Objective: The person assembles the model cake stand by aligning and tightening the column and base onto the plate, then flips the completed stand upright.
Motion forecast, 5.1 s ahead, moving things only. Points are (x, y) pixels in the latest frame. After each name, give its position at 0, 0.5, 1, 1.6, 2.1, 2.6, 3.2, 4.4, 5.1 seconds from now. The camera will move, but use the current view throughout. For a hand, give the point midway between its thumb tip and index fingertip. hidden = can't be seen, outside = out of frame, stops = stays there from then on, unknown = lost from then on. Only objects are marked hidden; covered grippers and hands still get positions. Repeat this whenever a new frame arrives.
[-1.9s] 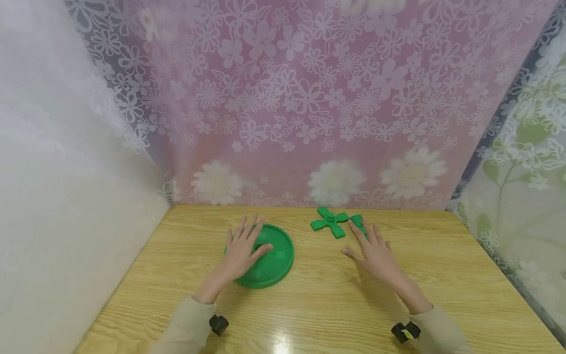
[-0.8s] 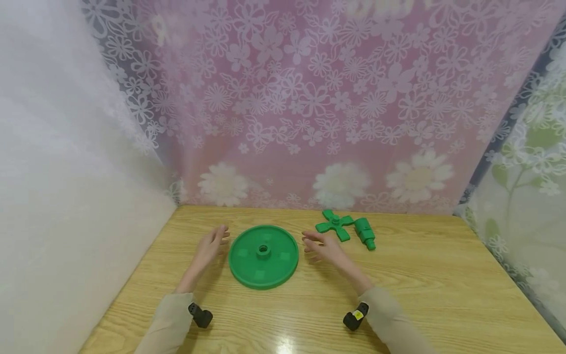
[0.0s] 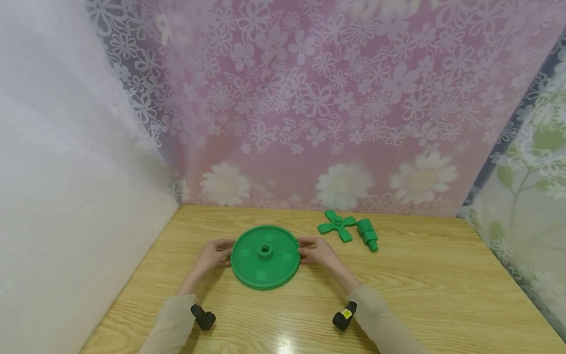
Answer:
green round plate: (265, 257) (268, 257) (273, 258) (284, 261) (292, 263) (299, 265) (310, 269) (320, 278) (320, 279)
left hand: (241, 245) (243, 246) (248, 247) (259, 250) (266, 251) (273, 253) (283, 256) (291, 261) (298, 264)
right hand: (304, 244) (305, 248) (310, 250) (321, 253) (329, 256) (337, 259) (349, 263) (359, 272) (358, 272)

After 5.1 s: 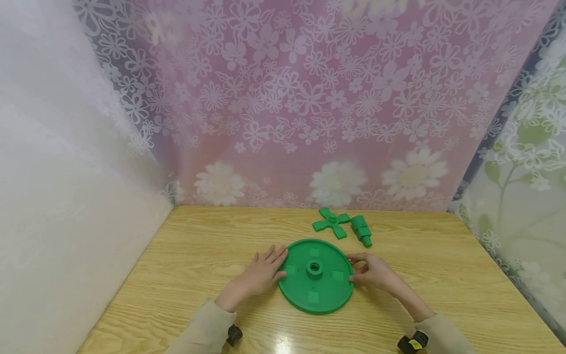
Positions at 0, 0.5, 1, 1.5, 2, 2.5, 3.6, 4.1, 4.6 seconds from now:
green threaded column: (361, 230) (361, 230) (361, 230) (361, 230) (361, 230) (365, 231) (355, 234) (341, 236) (325, 242)
right hand: (353, 268) (361, 242) (371, 213) (367, 213) (367, 220) (371, 220) (364, 221) (348, 223) (332, 232)

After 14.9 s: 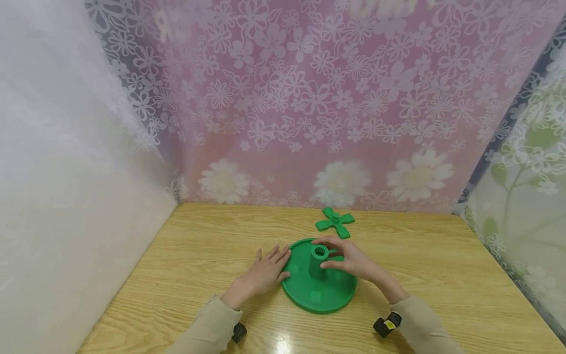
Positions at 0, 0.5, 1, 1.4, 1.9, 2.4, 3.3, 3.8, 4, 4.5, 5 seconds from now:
green cross-shaped base: (335, 221) (335, 221) (335, 221) (335, 221) (335, 221) (335, 221) (337, 223) (343, 224) (343, 226) (346, 226) (348, 225)
right hand: (323, 253) (321, 254) (327, 251) (339, 239) (345, 227) (346, 226) (351, 231) (357, 231) (358, 233) (363, 231) (367, 226)

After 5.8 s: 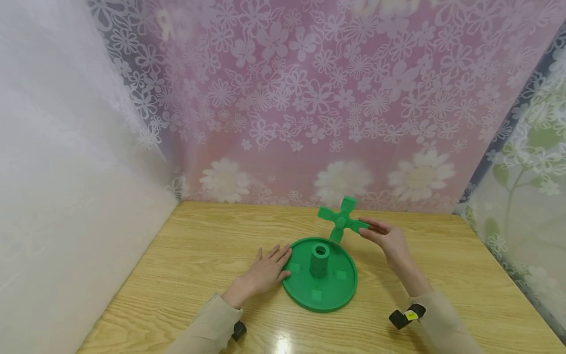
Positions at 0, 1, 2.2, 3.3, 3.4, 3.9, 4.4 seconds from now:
green cross-shaped base: (342, 220) (321, 237) (321, 247) stops
right hand: (365, 223) (348, 238) (347, 257) (354, 248) (355, 242) (346, 224) (340, 226)

